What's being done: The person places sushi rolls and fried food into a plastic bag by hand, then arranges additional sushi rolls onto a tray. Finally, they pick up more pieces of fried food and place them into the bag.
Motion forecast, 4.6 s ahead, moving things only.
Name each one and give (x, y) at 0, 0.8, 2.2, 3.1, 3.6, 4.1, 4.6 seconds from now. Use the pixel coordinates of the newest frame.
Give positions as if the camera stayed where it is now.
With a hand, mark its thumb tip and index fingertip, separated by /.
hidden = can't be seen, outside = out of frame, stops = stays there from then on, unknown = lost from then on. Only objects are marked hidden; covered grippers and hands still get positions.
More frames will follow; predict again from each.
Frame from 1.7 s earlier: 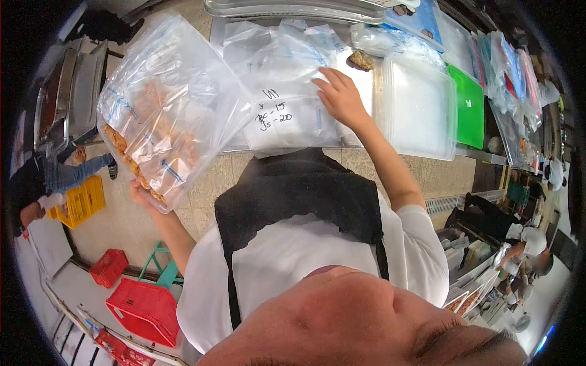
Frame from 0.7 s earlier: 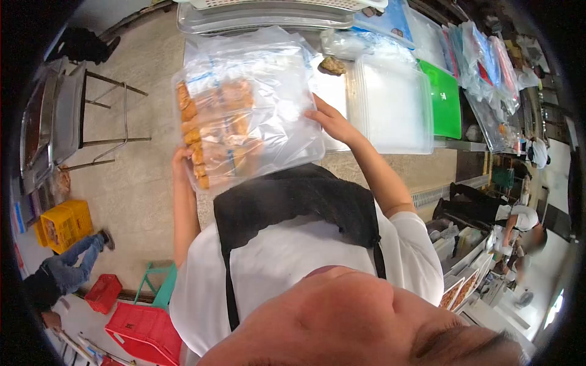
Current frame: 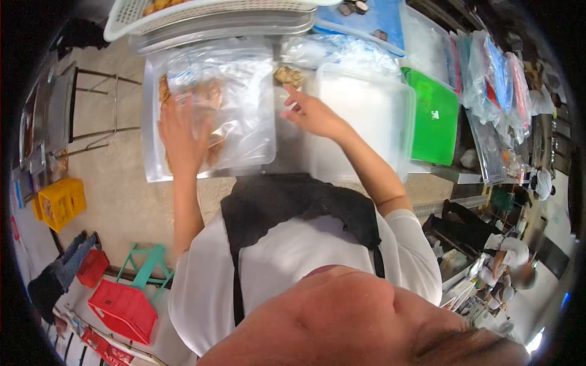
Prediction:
pair of sushi rolls: (353, 8) (351, 5) (240, 85) stops
three sushi rolls: hidden hidden hidden (362, 8) (350, 7) (349, 9) (381, 33)
left hand: (206, 117)/(190, 96) (253, 133)/(247, 121) (234, 97)/(233, 80) (298, 92)/(303, 79) (310, 120)/(311, 110) (272, 128)/(271, 118) (238, 123)/(237, 108)
right hand: (283, 110)/(283, 86) (337, 13)/outside (248, 92)/(244, 79) (359, 33)/(363, 25) (345, 12)/(350, 3) (342, 10)/(352, 6) (388, 25)/(386, 15)

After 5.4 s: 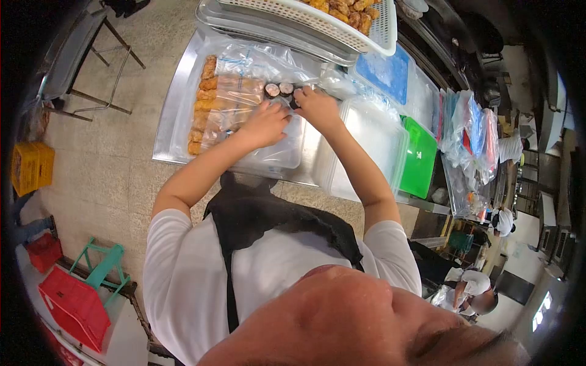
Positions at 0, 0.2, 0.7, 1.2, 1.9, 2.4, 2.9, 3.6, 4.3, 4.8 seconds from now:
left hand: (281, 136)/(289, 117) (283, 134)/(291, 115) (287, 120)/(290, 109) (270, 103)/(272, 92) (232, 82)/(225, 60) (235, 68)/(236, 48) (237, 67)/(245, 56) (233, 77)/(246, 67) (234, 82)/(245, 71) (234, 83)/(244, 72)
right hand: (297, 112)/(299, 99) (298, 110)/(301, 93) (307, 104)/(297, 99) (364, 78)/(363, 77) (304, 82)/(297, 72) (302, 80)/(299, 63) (296, 105)/(292, 95) (296, 95)/(303, 81) (291, 99)/(297, 87) (280, 92)/(286, 76)

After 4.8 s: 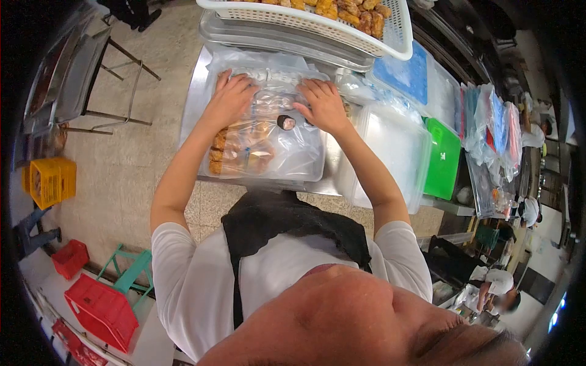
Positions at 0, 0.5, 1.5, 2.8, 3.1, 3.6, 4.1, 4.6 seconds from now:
translucent plastic lid: (444, 97) (444, 97) (444, 97) (444, 97) (445, 92) (423, 81) (443, 97) (447, 96)
left hand: (249, 98)/(257, 87) (249, 101)/(256, 88) (251, 83)/(253, 68) (283, 97)/(284, 83) (348, 110)/(352, 98) (388, 89)/(393, 80) (377, 74)/(378, 71) (375, 73)/(377, 70)
right hand: (296, 105)/(301, 88) (276, 99)/(277, 78) (332, 88)/(328, 79) (307, 120)/(309, 112) (424, 95)/(435, 90) (443, 109)/(441, 110) (444, 111)/(441, 111) (439, 116)/(444, 119)

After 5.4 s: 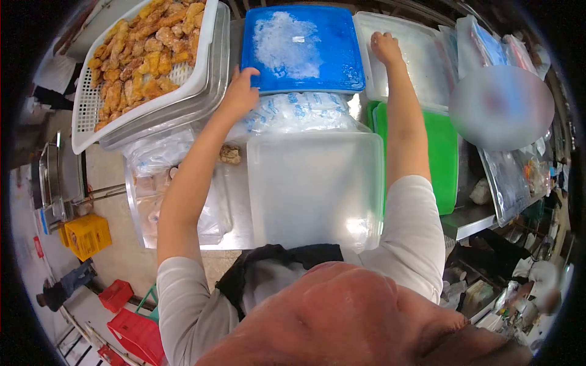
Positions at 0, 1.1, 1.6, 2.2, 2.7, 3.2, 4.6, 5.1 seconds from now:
blue plastic lid: (302, 49) (385, 33) (406, 70) stops
handful of sushi rolls: hidden hidden hidden (310, 65) (332, 46) (207, 182) (193, 192) (193, 192)
left hand: (254, 88)/(253, 70) (383, 54)/(374, 40) (273, 169)/(285, 147) (173, 192)/(171, 183) (203, 188)/(196, 173) (202, 217)/(201, 199) (179, 217)/(173, 208) (185, 212)/(177, 202)
right hand: (373, 43)/(372, 38) (382, 89)/(395, 70) (307, 72)/(312, 67) (299, 71)/(306, 56) (330, 39)/(335, 30) (200, 180)/(199, 162) (186, 194)/(179, 185) (292, 58)/(292, 37)

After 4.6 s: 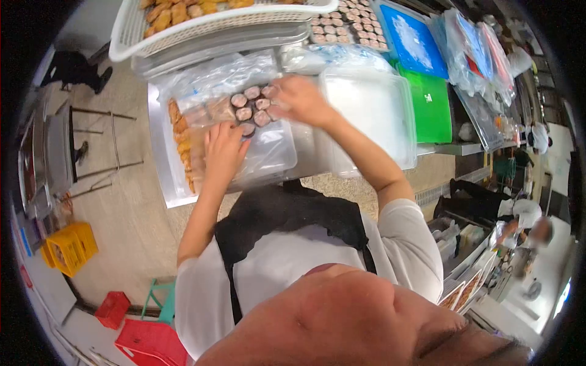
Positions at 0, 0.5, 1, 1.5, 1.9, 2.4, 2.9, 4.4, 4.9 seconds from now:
handful of sushi rolls: hidden hidden (336, 23) (349, 17) (308, 84) (257, 139) (265, 140) stops
left hand: (246, 143)/(242, 132) (249, 140)/(244, 128) (249, 139)/(242, 127) (230, 144)/(223, 134) (240, 148)/(234, 133) (247, 159)/(243, 142) (266, 155)/(261, 138) (264, 113)/(263, 98) (262, 137)/(255, 126)
right hand: (271, 109)/(271, 95) (337, 21)/(337, 7) (331, 28)/(325, 13) (343, 22)/(346, 4) (316, 98)/(305, 67) (265, 153)/(254, 132) (278, 138)/(274, 128) (277, 136)/(277, 127) (277, 135)/(277, 124)

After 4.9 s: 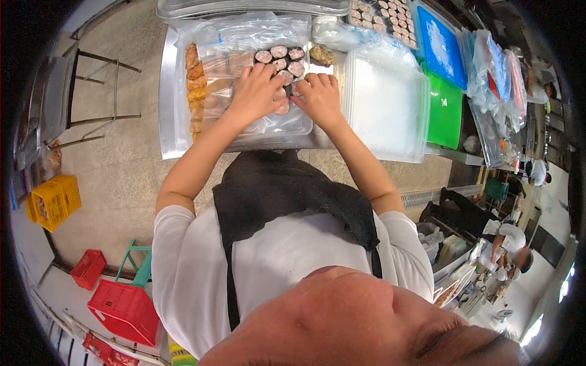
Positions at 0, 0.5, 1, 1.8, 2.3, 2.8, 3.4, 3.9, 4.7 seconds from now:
two sushi rolls: hidden hidden hidden (377, 23) (409, 22) (273, 113) (272, 119) (268, 120) (265, 120)
left hand: (281, 99)/(277, 85) (279, 110)/(286, 85) (283, 107)/(285, 79) (265, 104)/(262, 89) (260, 109)/(257, 95) (255, 125)/(256, 108) stops
right hand: (296, 100)/(299, 89) (300, 100)/(299, 90) (301, 95)/(300, 87) (369, 21)/(369, 15) (407, 18)/(415, 14) (271, 126)/(266, 104) (268, 114)/(269, 102) (264, 116)/(267, 102) (262, 125)/(266, 107)

